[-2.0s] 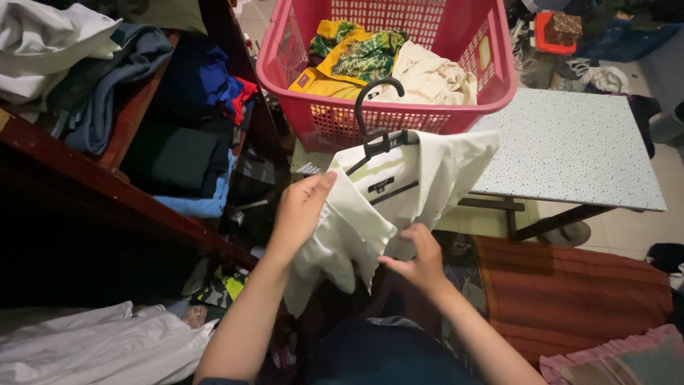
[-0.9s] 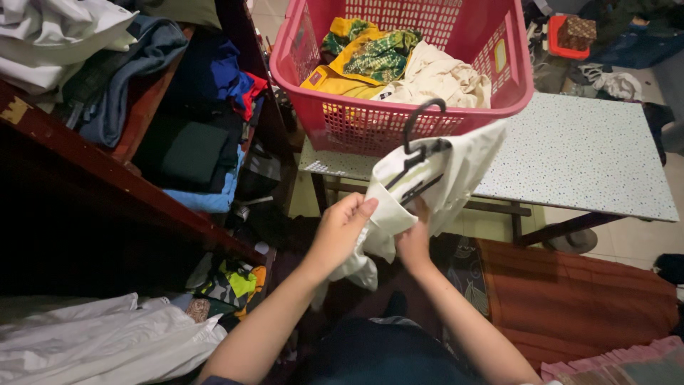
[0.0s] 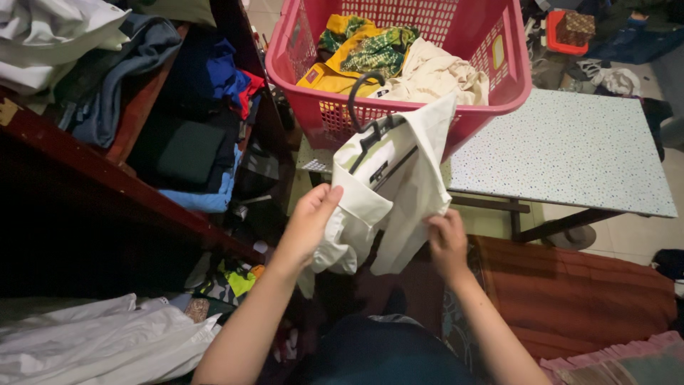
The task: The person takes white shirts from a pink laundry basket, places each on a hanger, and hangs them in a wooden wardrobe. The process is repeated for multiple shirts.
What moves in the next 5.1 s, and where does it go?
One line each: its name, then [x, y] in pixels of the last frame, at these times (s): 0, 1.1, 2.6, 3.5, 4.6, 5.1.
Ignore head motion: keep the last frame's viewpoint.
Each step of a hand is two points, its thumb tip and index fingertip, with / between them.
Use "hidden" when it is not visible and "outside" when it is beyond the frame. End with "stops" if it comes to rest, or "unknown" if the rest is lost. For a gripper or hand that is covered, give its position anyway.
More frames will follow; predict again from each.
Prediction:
white collared shirt: [383, 192] [373, 214] [375, 224] [375, 225] [384, 220] [385, 216]
black plastic hanger: [376, 133] [365, 137] [383, 173] [359, 163] [395, 166] [401, 165]
left hand: [337, 189]/[348, 200] [333, 199]/[339, 205] [379, 247]/[371, 237] [355, 227]/[344, 226] [384, 233]/[379, 230] [386, 234]/[383, 229]
right hand: [430, 224]/[430, 219] [408, 238]/[417, 232] [391, 239]/[387, 240] [422, 222]/[415, 217] [395, 236]/[390, 233] [401, 236]/[400, 235]

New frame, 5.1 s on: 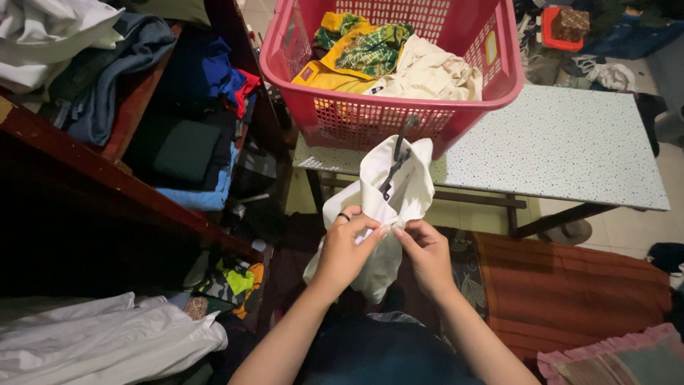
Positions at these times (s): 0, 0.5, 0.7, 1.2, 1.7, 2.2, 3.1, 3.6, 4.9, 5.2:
white collared shirt: [382, 214] [382, 219] [381, 216] [383, 212] [382, 209] [383, 209] [379, 208] [381, 210] [398, 206] [389, 201]
black plastic hanger: [397, 163] [399, 171] [398, 168] [401, 164] [403, 165] [398, 161] [397, 160] [395, 159] [376, 145] [374, 137]
left hand: [383, 232]/[379, 227] [378, 230]/[375, 226] [379, 231]/[377, 228] [380, 233]/[377, 229] [377, 230]/[377, 224] [377, 227]/[375, 224] [377, 229]/[376, 226] [376, 228]/[374, 226] [361, 229]/[371, 221] [359, 225]/[369, 216]
right hand: [398, 233]/[397, 233] [397, 235]/[392, 230] [392, 236]/[393, 233] [394, 234]/[391, 229] [386, 230]/[387, 223] [389, 231]/[392, 222] [389, 228]/[391, 224] [387, 231]/[390, 230] [445, 196]/[455, 188] [426, 207]/[428, 201]

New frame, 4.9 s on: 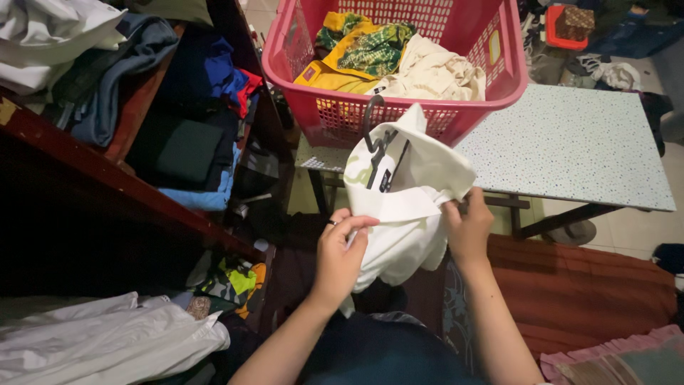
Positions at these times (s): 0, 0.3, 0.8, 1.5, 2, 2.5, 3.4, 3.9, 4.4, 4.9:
white collared shirt: [402, 209] [392, 203] [387, 202] [375, 209] [386, 231] [391, 226] [405, 200] [357, 216] [275, 275] [190, 363]
black plastic hanger: [379, 148] [378, 139] [374, 133] [412, 174] [399, 176] [422, 165] [416, 156] [359, 171] [256, 233] [121, 336]
left hand: [364, 231]/[374, 223] [363, 228]/[373, 219] [354, 220]/[363, 213] [339, 219]/[331, 193] [324, 202]/[322, 179] [312, 205]/[298, 198] [343, 191]/[332, 183] [284, 232]/[264, 230] [197, 352]/[182, 358] outside
right hand: [449, 198]/[459, 190] [429, 209]/[432, 203] [426, 214]/[428, 210] [455, 195]/[501, 156] [454, 197]/[464, 196] [478, 187]/[489, 188] [473, 162]/[484, 162] [418, 159]/[426, 155] [312, 184]/[320, 177] [160, 253]/[162, 240]

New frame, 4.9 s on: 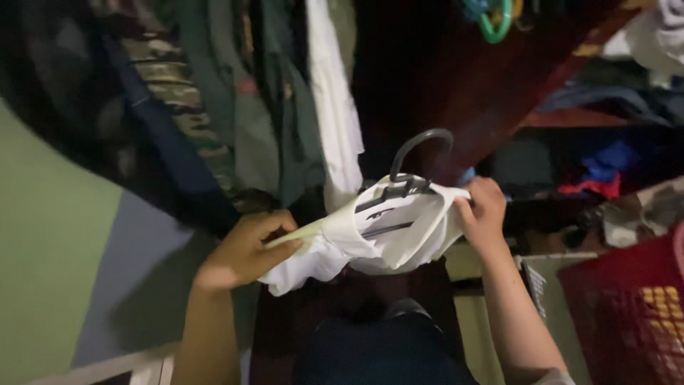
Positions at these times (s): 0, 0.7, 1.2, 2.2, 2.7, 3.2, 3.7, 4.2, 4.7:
white collared shirt: [363, 237] [339, 186] [354, 138] [328, 115] [329, 124] [335, 105] stops
black plastic hanger: [400, 190] [347, 60] outside hidden hidden hidden hidden hidden hidden
left hand: [300, 244]/[296, 240] [341, 201]/[346, 182] [372, 79]/[374, 77] outside outside [329, 47]/[330, 9] [417, 149]/[409, 96] [440, 191]/[431, 139] [490, 244]/[481, 201]
right hand: [452, 196]/[463, 195] [395, 83]/[401, 59] [395, 97]/[405, 65] [382, 110]/[389, 76] [389, 116]/[397, 83] [403, 138]/[411, 108] [427, 167]/[439, 139] [449, 204]/[468, 178] [492, 255]/[519, 230]

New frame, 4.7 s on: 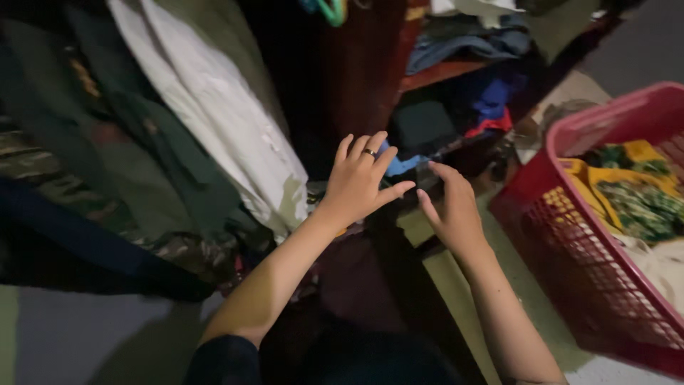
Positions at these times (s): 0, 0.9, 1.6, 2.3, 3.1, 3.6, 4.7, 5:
cream shirt: [657, 273] [657, 273] [657, 273] [657, 273] [647, 287] [678, 251] [595, 237] [627, 242]
left hand: [411, 186]/[392, 149] [590, 319]/[600, 264] [630, 302]/[641, 293] [587, 247]/[596, 245] [593, 270]/[602, 269] outside [611, 173]/[616, 168] [595, 197]/[622, 185]
right hand: [419, 194]/[433, 163] [589, 333]/[624, 314] [675, 383]/outside outside [624, 305]/[656, 294] [607, 318]/[630, 313] [605, 330]/[605, 311] [673, 323]/[681, 299]

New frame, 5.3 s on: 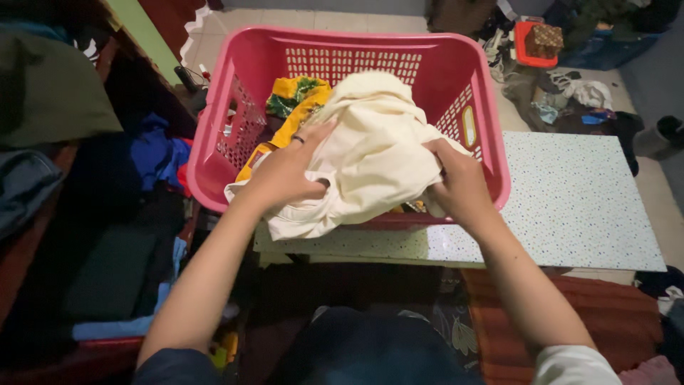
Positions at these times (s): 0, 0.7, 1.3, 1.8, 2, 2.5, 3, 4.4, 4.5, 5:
cream shirt: [366, 155] [436, 168] [466, 277] [432, 349] [396, 365] [395, 382] outside outside outside outside
left hand: [321, 190]/[332, 122] [369, 201]/[389, 188] [451, 323]/[458, 309] [380, 337]/[381, 321] [450, 357]/[450, 338] outside outside outside outside outside/[256, 379]
right hand: [425, 173]/[422, 147] [477, 205]/[494, 189] [491, 272]/[500, 247] [460, 281]/[453, 266] [457, 337]/[445, 300] [385, 326]/[357, 300] [393, 320]/[394, 304] [334, 342]/[331, 330] [324, 334]/[324, 325] [345, 339]/[332, 326]

